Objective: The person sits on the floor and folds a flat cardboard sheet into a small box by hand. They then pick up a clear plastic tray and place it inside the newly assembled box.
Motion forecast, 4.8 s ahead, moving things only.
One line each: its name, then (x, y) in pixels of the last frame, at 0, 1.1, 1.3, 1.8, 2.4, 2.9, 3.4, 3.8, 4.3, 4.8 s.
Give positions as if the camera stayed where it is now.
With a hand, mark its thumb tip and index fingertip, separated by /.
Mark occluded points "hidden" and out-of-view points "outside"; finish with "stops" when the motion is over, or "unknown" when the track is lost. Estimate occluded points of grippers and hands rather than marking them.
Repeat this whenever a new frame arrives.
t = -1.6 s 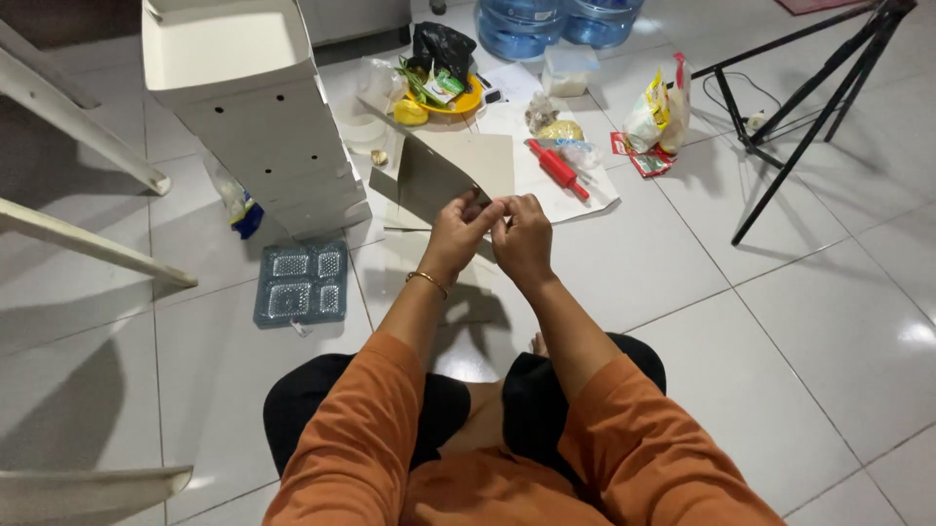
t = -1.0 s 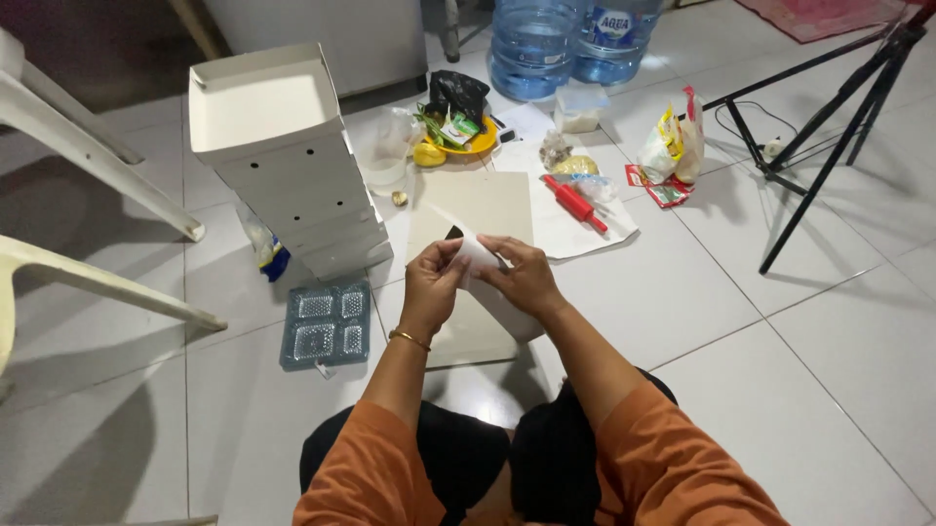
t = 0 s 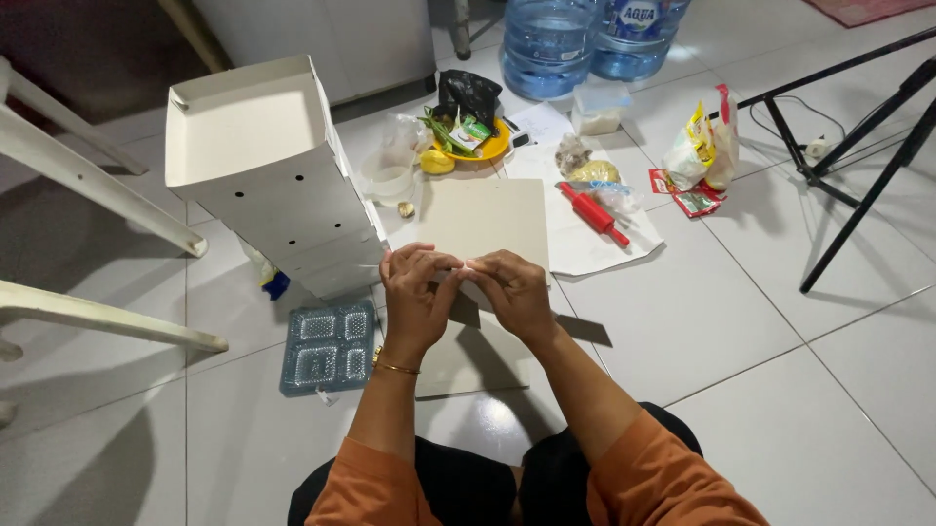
white and grey cardboard box blank: (475, 300) (457, 280) (454, 291) (459, 301) (462, 290) (454, 286) (452, 294) (418, 263) (422, 265) (460, 290)
left hand: (465, 270)/(461, 268) (394, 269)/(337, 234) (312, 276)/(332, 244) (395, 287)/(412, 249) (423, 264)/(419, 243) (468, 280)/(452, 256) (450, 293)/(446, 274) (439, 279)/(445, 266) (452, 281)/(456, 261) (473, 289)/(473, 279)
right hand: (466, 270)/(465, 261) (501, 243)/(499, 254) (545, 224)/(541, 241) (541, 224)/(539, 243) (530, 229)/(525, 247) (466, 286)/(496, 212) (490, 266)/(495, 258) (481, 294)/(483, 276) (487, 278)/(487, 274) (482, 289)/(484, 278)

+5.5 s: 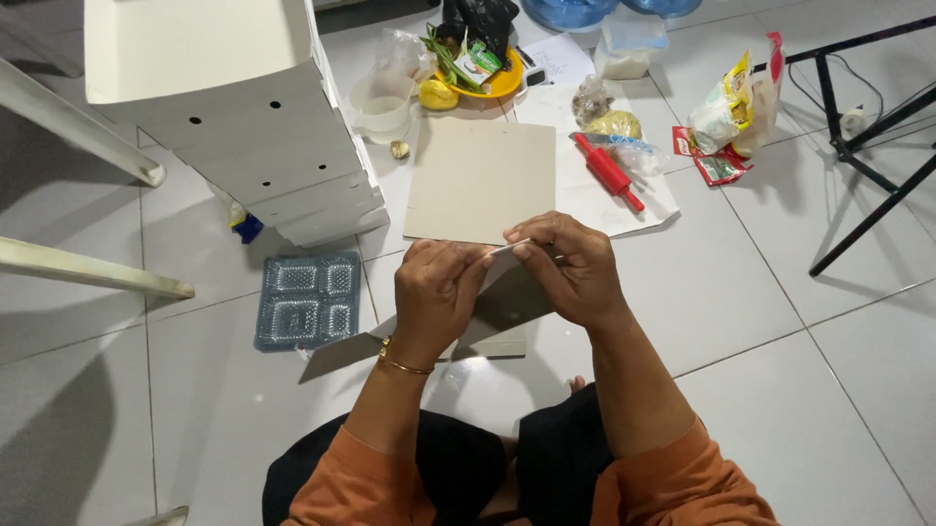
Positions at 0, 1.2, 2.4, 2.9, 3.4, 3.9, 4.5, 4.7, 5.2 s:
white and grey cardboard box blank: (490, 289) (456, 234) (480, 203) (472, 241) (478, 245) (489, 261) (491, 283) (477, 261) (470, 258)
left hand: (492, 254)/(493, 255) (349, 249)/(362, 236) (501, 252)/(517, 236) (488, 243)/(457, 221) (485, 245)/(481, 233) (473, 237)/(469, 231) (458, 211)/(472, 203) (366, 218)/(287, 199) (387, 223)/(385, 226)
right hand: (517, 242)/(511, 245) (585, 256)/(570, 228) (506, 254)/(520, 200) (496, 248)/(494, 231) (500, 249)/(501, 241) (518, 235)/(512, 238) (524, 234)/(522, 245) (566, 204)/(558, 226) (558, 271)/(573, 167)

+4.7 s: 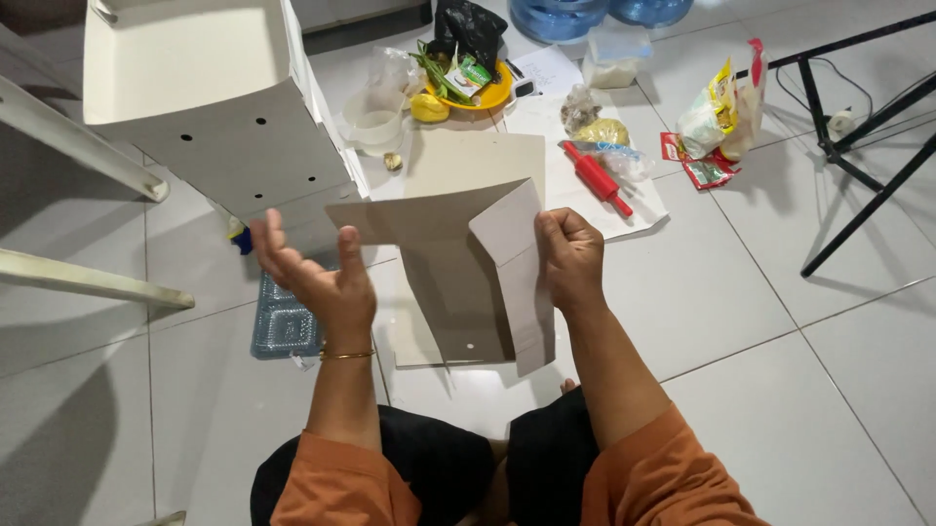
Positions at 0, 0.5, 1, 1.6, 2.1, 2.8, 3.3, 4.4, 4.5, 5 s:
white and grey cardboard box blank: (461, 270) (451, 267) (473, 259) (477, 261) (468, 277) (421, 227) (428, 230) (448, 261) (441, 245) (437, 219)
left hand: (348, 231)/(273, 214) (372, 235)/(371, 238) (409, 253)/(424, 213) (454, 253)/(443, 244) (485, 272)/(474, 253) (453, 284)/(457, 288) (434, 302)/(454, 318) (444, 320)/(462, 333) (444, 324)/(461, 337) (444, 283)/(460, 290)
right hand: (545, 213)/(538, 235) (533, 278)/(550, 178) (507, 261)/(558, 181) (532, 253)/(595, 173) (486, 268)/(494, 257) (509, 278)/(527, 280) (509, 379)/(546, 286) (556, 326)/(572, 298) (545, 326)/(565, 297) (501, 295)/(538, 245)

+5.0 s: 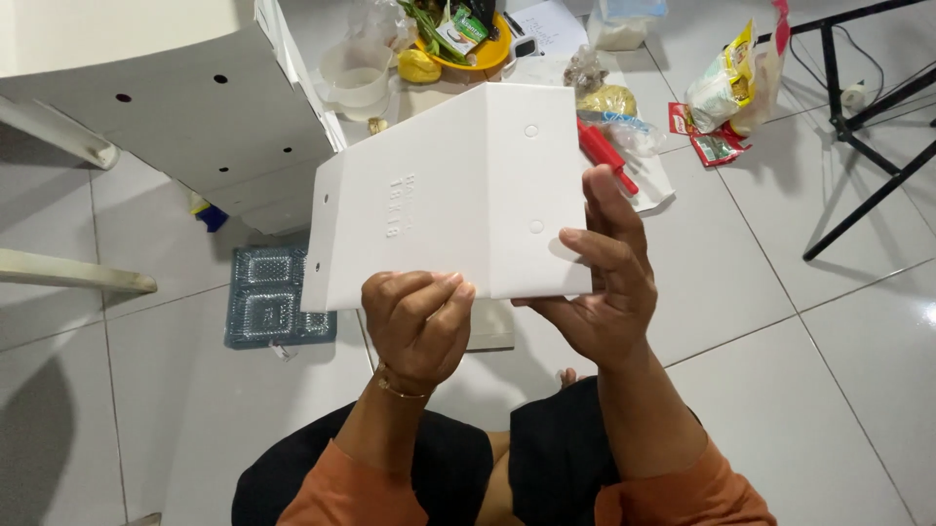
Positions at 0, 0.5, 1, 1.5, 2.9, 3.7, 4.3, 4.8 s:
white and grey cardboard box blank: (442, 205) (501, 240) (499, 244) (498, 261) (460, 234) (472, 244) (452, 224) (502, 205)
left hand: (449, 280)/(469, 290) (465, 246)/(485, 223) (489, 251)/(486, 224) (498, 254)/(497, 244) (364, 223)/(379, 203) (439, 258)/(384, 218) (383, 246)/(392, 233) (477, 287)/(452, 207)
right hand: (517, 296)/(566, 241) (524, 244)/(550, 204) (506, 239)/(518, 203) (510, 245)/(511, 223) (504, 219)/(532, 165) (560, 206)/(552, 184) (501, 218)/(520, 187) (466, 241)/(461, 237)

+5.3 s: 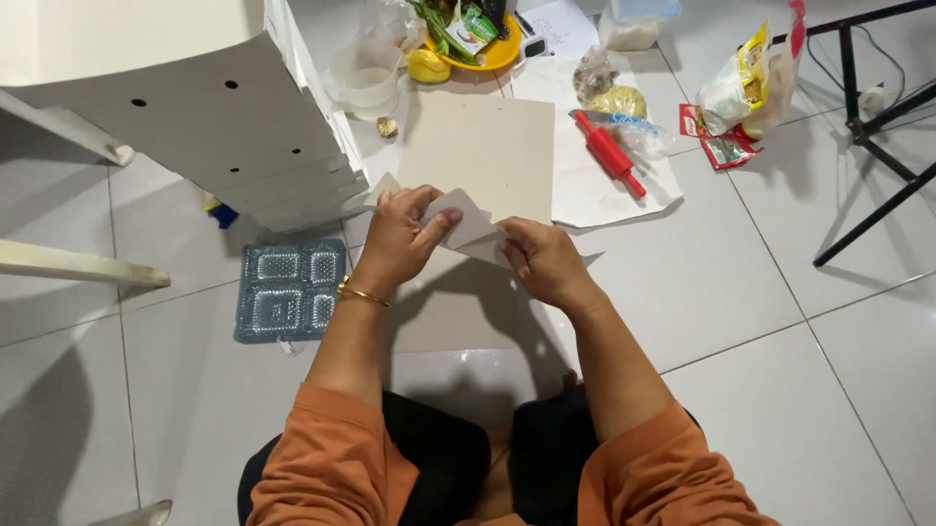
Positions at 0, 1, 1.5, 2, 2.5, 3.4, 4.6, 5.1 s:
white and grey cardboard box blank: (471, 234) (465, 270) (462, 270) (463, 278) (468, 276) stops
left hand: (457, 214)/(450, 213) (443, 272)/(451, 257) (447, 275)/(455, 262) (449, 273)/(463, 261) (463, 269)/(472, 261) (460, 278)/(474, 234) (476, 274)/(472, 242) (486, 263)/(473, 219)
right hand: (504, 246)/(494, 240) (462, 270)/(461, 275) (462, 272)/(464, 276) (466, 271)/(468, 276) (471, 272)/(474, 276) (484, 269)/(489, 270) (528, 237)/(526, 233) (514, 231)/(515, 220)

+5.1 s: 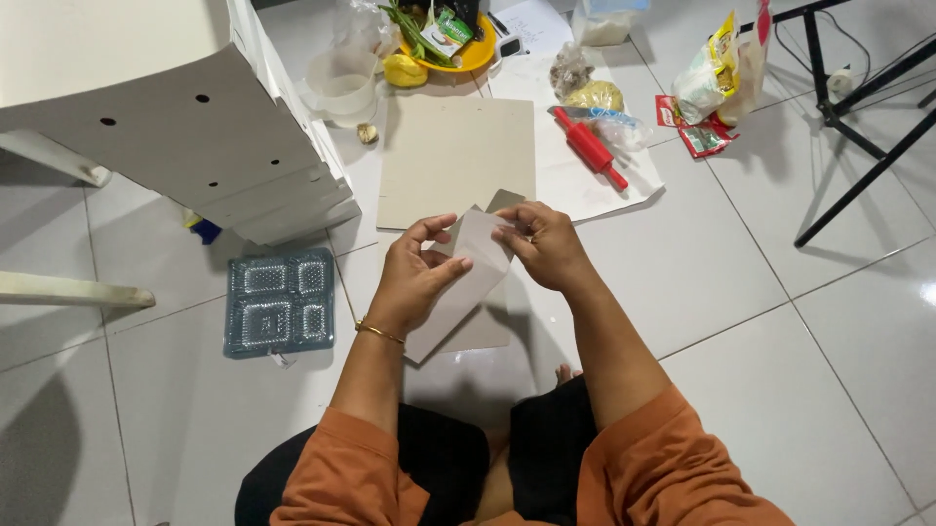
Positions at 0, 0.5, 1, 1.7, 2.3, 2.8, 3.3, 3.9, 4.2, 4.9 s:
white and grey cardboard box blank: (461, 278) (448, 239) (453, 234) (467, 253) (463, 252) (456, 253) (442, 253) (429, 237) (462, 230) (457, 195)
left hand: (470, 264)/(454, 220) (453, 231)/(448, 236) (447, 226)/(455, 234) (467, 244)/(480, 241) (466, 244)/(467, 237) (472, 247)/(465, 239) (468, 246)/(462, 238) (467, 248)/(464, 240) (452, 240)/(451, 237) (523, 275)/(527, 278)
right hand: (496, 230)/(497, 219) (441, 283)/(468, 247) (494, 232)/(495, 226) (484, 236)/(493, 201) (484, 232)/(499, 200) (475, 238)/(491, 207) (479, 249)/(476, 219) (475, 249)/(485, 223) (461, 245)/(458, 225) (497, 243)/(536, 170)

